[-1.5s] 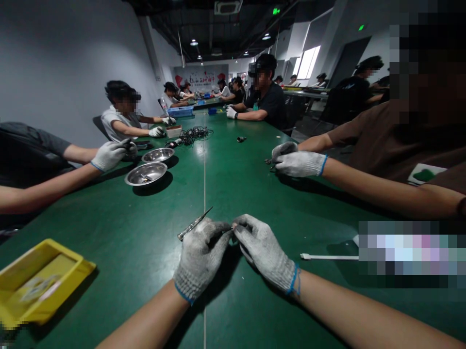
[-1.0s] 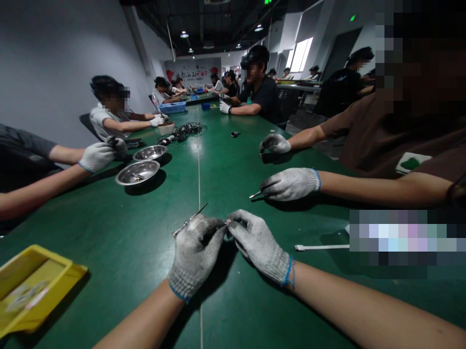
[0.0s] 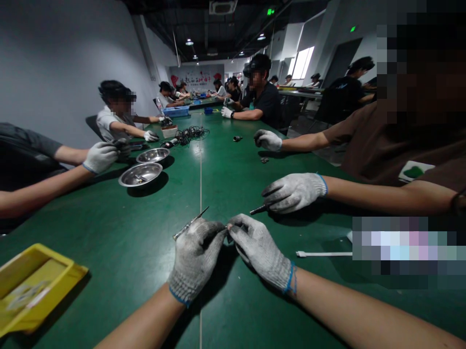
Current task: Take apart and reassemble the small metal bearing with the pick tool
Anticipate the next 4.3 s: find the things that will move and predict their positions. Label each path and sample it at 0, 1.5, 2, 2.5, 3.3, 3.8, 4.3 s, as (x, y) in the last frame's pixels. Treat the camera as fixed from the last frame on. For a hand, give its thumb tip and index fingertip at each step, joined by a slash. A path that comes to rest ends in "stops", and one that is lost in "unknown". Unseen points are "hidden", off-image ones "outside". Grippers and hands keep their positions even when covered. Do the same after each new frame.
left hand: (221, 229)/(224, 230) (231, 237)/(236, 242) (230, 239)/(234, 247) (233, 240)/(237, 246) (229, 239)/(232, 245) (229, 235)/(230, 240) (237, 234)/(229, 242)
right hand: (225, 227)/(227, 232) (230, 247)/(223, 221) (229, 248)/(221, 226) (228, 248)/(220, 227) (228, 245)/(222, 223) (225, 247)/(221, 223) (227, 245)/(223, 218)

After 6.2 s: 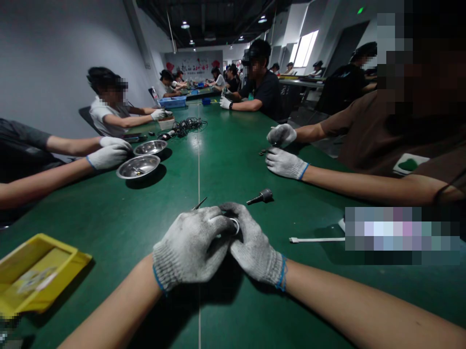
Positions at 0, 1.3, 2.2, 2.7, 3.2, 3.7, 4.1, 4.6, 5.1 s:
round metal bearing housing: (234, 226) (242, 220) (242, 210) (238, 213) (235, 214) (236, 215) (236, 214) stops
left hand: (227, 238)/(236, 234) (217, 214)/(217, 218) (222, 215)/(218, 213) (223, 215)/(222, 218) (224, 218)/(223, 220) (224, 217)/(223, 220) (222, 217)/(223, 222) (222, 219)/(226, 217) (219, 220)/(225, 221)
right hand: (227, 235)/(219, 209) (227, 221)/(227, 216) (224, 214)/(225, 208) (219, 214)/(225, 218) (220, 218)/(225, 223) (220, 217)/(230, 227) (220, 216)/(229, 226) stops

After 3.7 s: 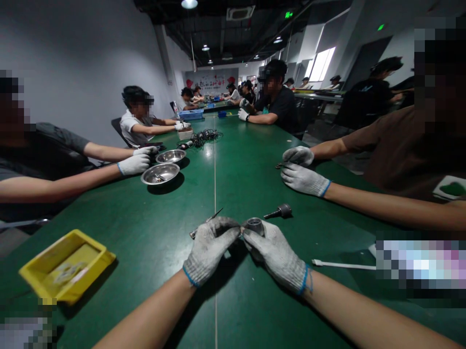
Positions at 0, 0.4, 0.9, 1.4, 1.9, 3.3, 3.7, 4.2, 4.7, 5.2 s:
round metal bearing housing: (254, 228) (254, 226) (257, 225) (256, 224) (258, 226) hidden (259, 233) (258, 239) stops
left hand: (243, 229)/(241, 232) (240, 228)/(240, 234) (240, 231)/(243, 229) (236, 231)/(243, 233) (237, 230)/(243, 232) (233, 226)/(238, 229) (239, 225)/(244, 227) (253, 237)/(260, 242) (253, 241)/(262, 246) (252, 243)/(257, 247)

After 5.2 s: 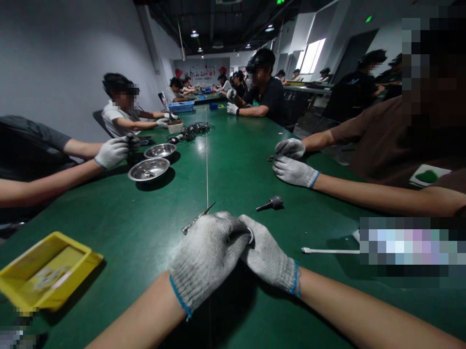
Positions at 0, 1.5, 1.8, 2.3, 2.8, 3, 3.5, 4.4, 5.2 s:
round metal bearing housing: (249, 236) (258, 220) (253, 223) stops
left hand: (244, 237)/(249, 240) (222, 228)/(226, 227) (220, 228)/(223, 231) (228, 226)/(229, 226) stops
right hand: (232, 240)/(232, 240) (243, 222)/(246, 225) (239, 225)/(242, 228) (235, 225)/(233, 224) (238, 226)/(236, 231) stops

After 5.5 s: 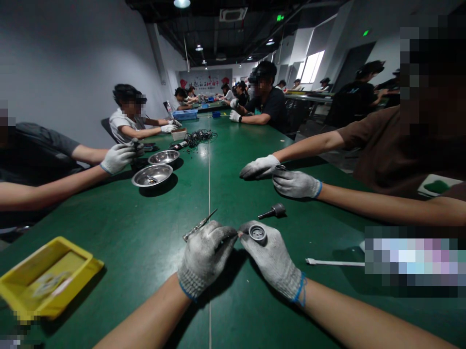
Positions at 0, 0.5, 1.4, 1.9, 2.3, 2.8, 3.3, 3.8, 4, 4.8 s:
round metal bearing housing: (257, 234) (256, 238) (257, 251) (258, 250) (256, 249) (258, 246) (261, 236) (259, 231) stops
left hand: (232, 235)/(235, 235) (230, 227)/(236, 228) (252, 248)/(258, 254) (250, 249)/(252, 257) (251, 250)/(255, 253) (250, 247)/(262, 250) (222, 228)/(225, 221) (228, 233)/(229, 238) (231, 233)/(233, 231) (231, 233)/(237, 230)
right hand: (239, 233)/(238, 238) (238, 238)/(243, 243) (234, 253)/(239, 255) (236, 252)/(238, 256) (233, 251)/(235, 253) (238, 251)/(241, 252) (243, 236)/(241, 235) (241, 230)/(240, 228) (237, 229)/(237, 232) (237, 233)/(237, 236)

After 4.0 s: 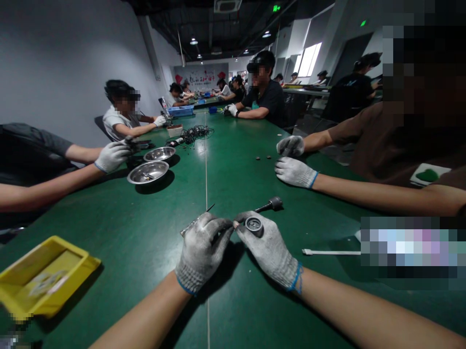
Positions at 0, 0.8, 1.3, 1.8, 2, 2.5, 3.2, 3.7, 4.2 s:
round metal bearing housing: (254, 226) (254, 225) (256, 225) (253, 230) (253, 237) (255, 245) stops
left hand: (228, 227)/(230, 225) (228, 227)/(234, 224) (229, 227)/(232, 227) (224, 219)/(230, 221) (240, 229)/(246, 231) (250, 243)/(254, 246) (249, 245)/(255, 249) (241, 249)/(243, 250) (242, 239)/(242, 246)
right hand: (233, 223)/(234, 226) (234, 227)/(234, 230) (235, 227)/(234, 230) (234, 233)/(234, 233) (234, 243)/(235, 240) (231, 248)/(236, 252) (231, 252)/(229, 252) (231, 249)/(232, 253) (229, 249)/(235, 253)

